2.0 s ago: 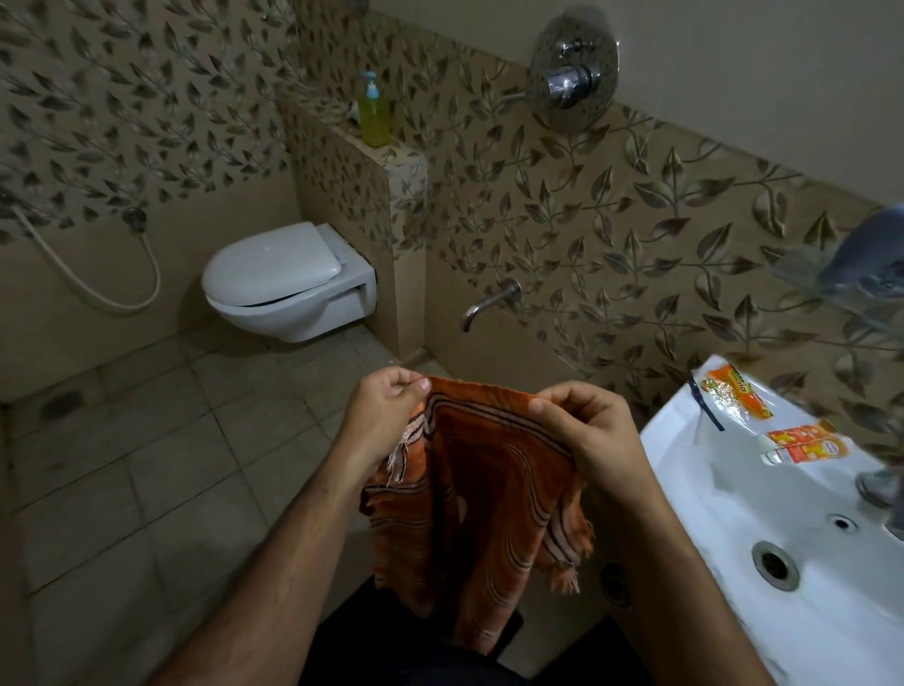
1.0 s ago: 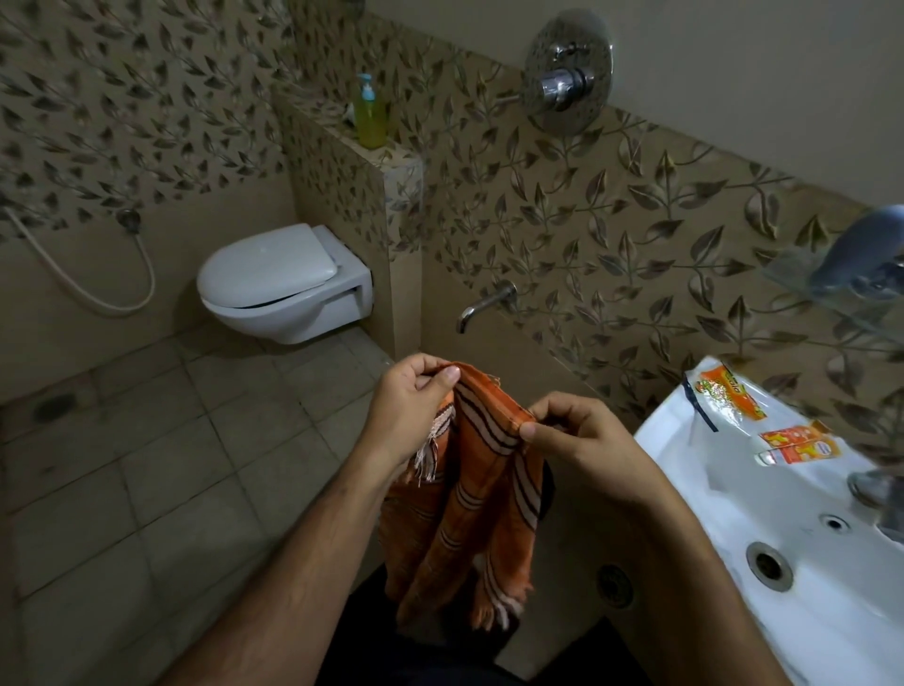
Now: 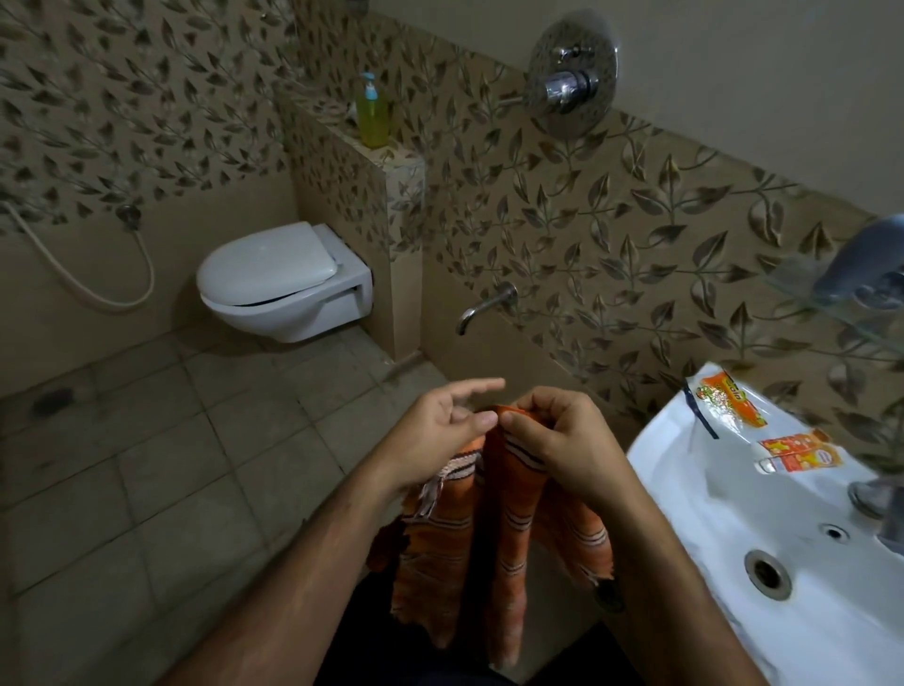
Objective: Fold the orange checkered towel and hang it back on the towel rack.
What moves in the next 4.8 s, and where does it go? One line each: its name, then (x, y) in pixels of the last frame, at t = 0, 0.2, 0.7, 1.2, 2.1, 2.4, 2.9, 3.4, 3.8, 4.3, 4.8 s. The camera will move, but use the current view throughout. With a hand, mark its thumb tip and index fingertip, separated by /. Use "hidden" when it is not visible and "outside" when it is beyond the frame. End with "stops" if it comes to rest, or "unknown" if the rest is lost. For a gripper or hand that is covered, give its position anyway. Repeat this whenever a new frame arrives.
orange checkered towel: (487, 530) (491, 531) (493, 515) (495, 518) (464, 521) (454, 509) (455, 522) (481, 529) (487, 518) (480, 486) (490, 497)
left hand: (493, 416)/(506, 387) (476, 402)/(483, 410) (459, 390)/(469, 395) (497, 413)/(505, 420) (466, 384)/(481, 363) (479, 386)/(479, 352) (497, 425)/(520, 358) (491, 410)/(490, 409) (482, 400)/(482, 395) (499, 344)/(497, 349) (496, 360)/(503, 374)
right hand: (502, 414)/(505, 427) (501, 420)/(515, 436) (529, 457)/(569, 463) (505, 433)/(526, 430) (529, 438)/(498, 414) (513, 430)/(497, 410) (500, 426)/(506, 448) (503, 398)/(505, 421) (510, 397)/(508, 418) (526, 380)/(514, 395) (502, 378)/(507, 408)

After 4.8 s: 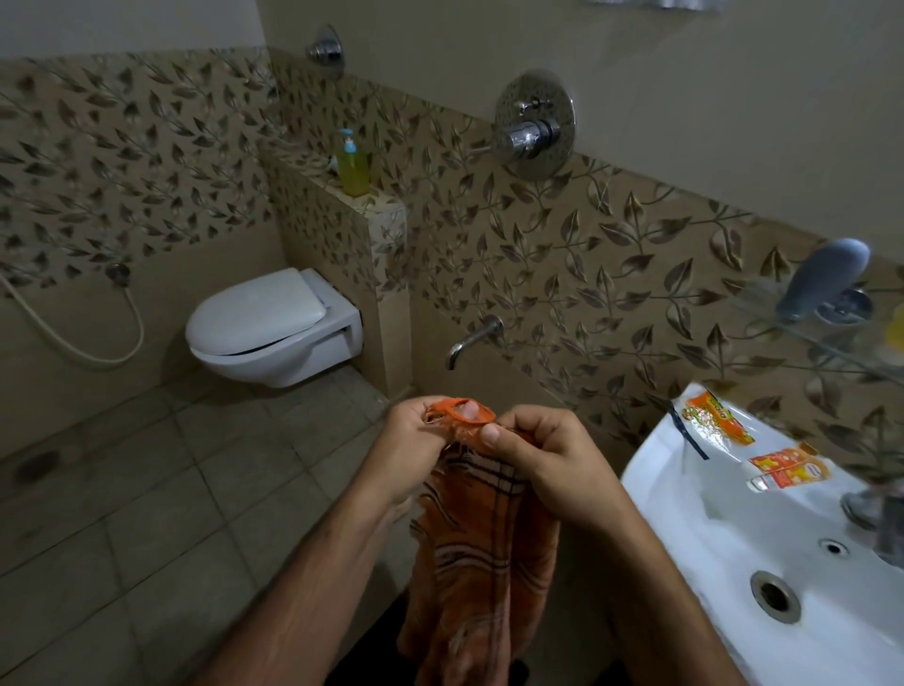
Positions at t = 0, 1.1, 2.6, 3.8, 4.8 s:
orange checkered towel: (477, 545) (462, 533) (473, 497) (481, 509) (461, 520)
left hand: (477, 404)/(484, 417) (475, 396)/(492, 417) (445, 323)/(452, 332) (395, 385)/(393, 425) (471, 419)/(472, 337)
right hand: (481, 423)/(489, 451) (474, 417)/(476, 432) (495, 450)/(501, 461) (525, 406)/(527, 428) (475, 413)/(482, 426)

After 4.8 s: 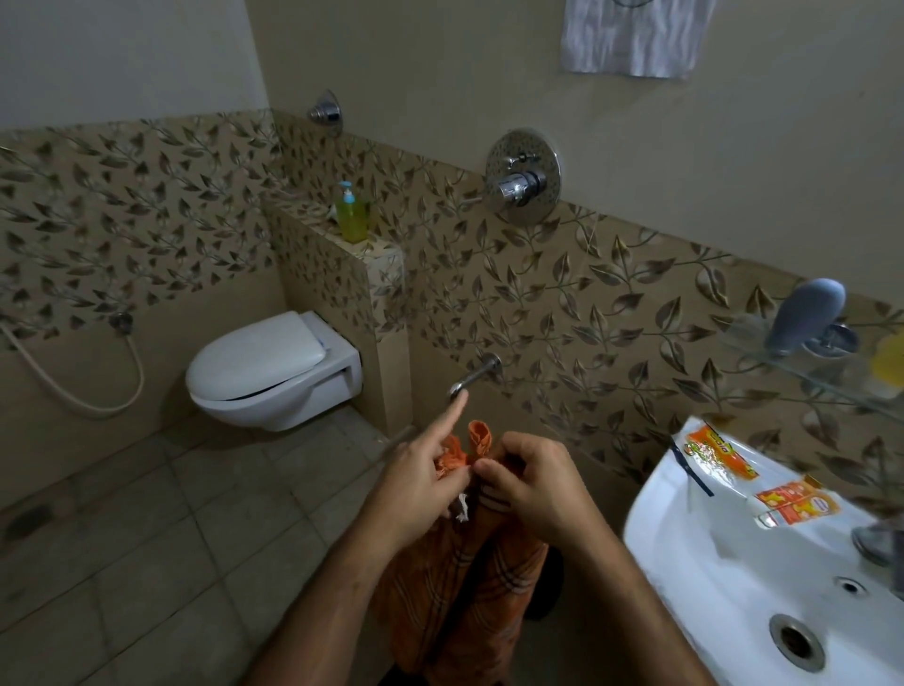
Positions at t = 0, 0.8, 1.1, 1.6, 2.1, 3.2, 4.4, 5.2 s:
orange checkered towel: (466, 573) (485, 573) (480, 542) (471, 535) (479, 534) (477, 610) (483, 542) (456, 583)
left hand: (472, 467)/(470, 386) (472, 432)/(492, 430) (452, 409)/(463, 400) (439, 377)/(451, 366) (409, 386)/(422, 379) (466, 539)/(451, 467) (464, 465)/(453, 412) (452, 432)/(475, 421)
right hand: (476, 461)/(484, 474) (492, 518)/(501, 503) (517, 475)/(522, 481) (489, 490)/(498, 498) (515, 463)/(523, 476) (501, 503)/(509, 512) (494, 449)/(500, 457) (470, 523)/(481, 504)

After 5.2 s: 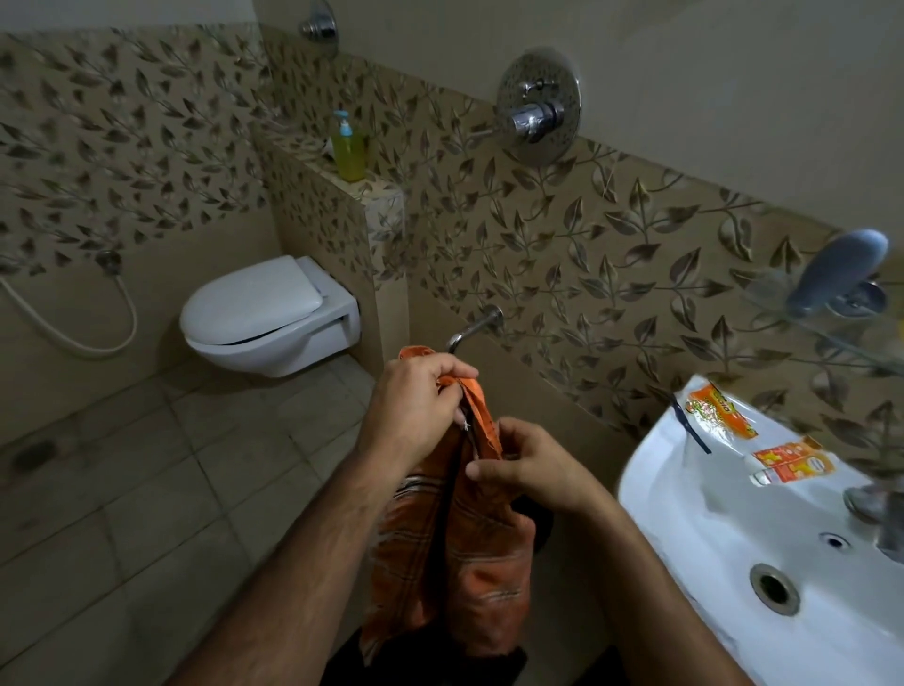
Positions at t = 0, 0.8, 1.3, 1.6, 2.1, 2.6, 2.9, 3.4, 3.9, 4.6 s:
orange checkered towel: (452, 530) (457, 462) (464, 485) (474, 507) (496, 524) (457, 530) (438, 501) (446, 474) (440, 443) (420, 418)
left hand: (453, 381)/(478, 370) (397, 311)/(417, 300) (387, 330)/(402, 322) (393, 402)/(399, 399) (461, 427)/(451, 366) (451, 397)/(476, 386) (426, 376)/(449, 366) (409, 341)/(428, 328) (386, 303)/(404, 290) (329, 278)/(345, 271)
right hand: (469, 473)/(480, 454) (502, 417)/(507, 423) (524, 423)/(524, 434) (528, 389)/(520, 408) (502, 395)/(507, 413) (486, 439)/(495, 437) (483, 447)/(491, 429) (477, 462)/(487, 454) (550, 418)/(555, 416) (577, 392)/(564, 386)

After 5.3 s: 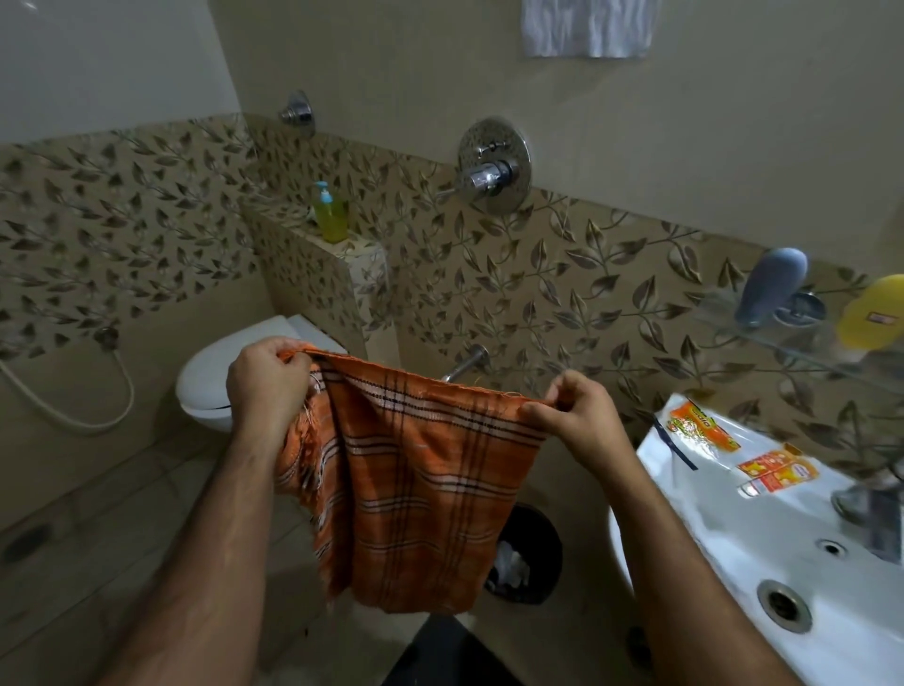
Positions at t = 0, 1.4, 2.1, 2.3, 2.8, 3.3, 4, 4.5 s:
orange checkered towel: (412, 474) (434, 515) (480, 551) (475, 548) (448, 526) (420, 495) (408, 440) (397, 444)
left hand: (299, 355)/(310, 349) (403, 388)/(404, 394) (447, 402)/(458, 414) (449, 405)/(462, 422) (454, 422)/(457, 411) (384, 335)/(394, 351) (330, 301)/(342, 316) (323, 292)/(335, 303)
right hand: (523, 411)/(545, 407) (492, 425)/(495, 431) (445, 415)/(460, 425) (451, 416)/(466, 423) (447, 405)/(463, 415) (454, 473)/(457, 455) (530, 420)/(542, 419) (531, 452)/(541, 473)

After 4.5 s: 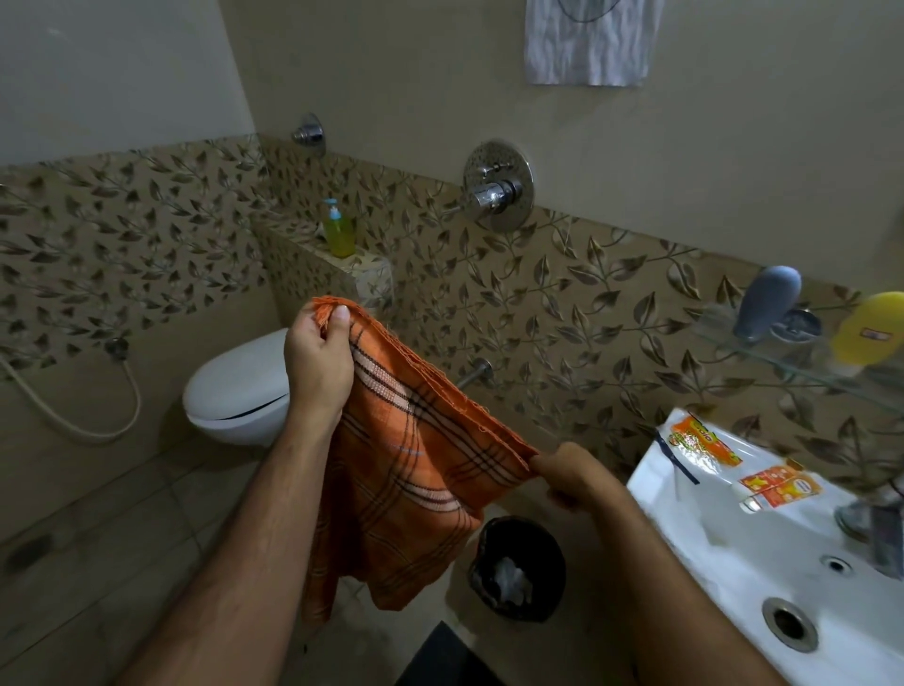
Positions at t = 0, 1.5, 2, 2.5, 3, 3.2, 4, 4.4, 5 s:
orange checkered towel: (403, 453) (413, 419) (429, 441) (433, 333) (386, 409) (356, 433) (386, 447) (364, 421) (375, 449)
left hand: (335, 304)/(346, 315) (244, 256)/(270, 261) (315, 375)/(361, 389) (339, 230)/(359, 242) (267, 262)/(291, 280) (252, 267)/(272, 289) (268, 397)/(317, 404) (281, 327)/(298, 335) (278, 378)/(308, 390)
right hand: (533, 463)/(544, 484) (540, 193)/(535, 211) (513, 246)/(517, 252) (633, 158)/(573, 177) (512, 323)/(493, 318) (480, 375)/(464, 373) (488, 340)/(470, 360) (510, 311)/(484, 326) (476, 354)/(466, 370)

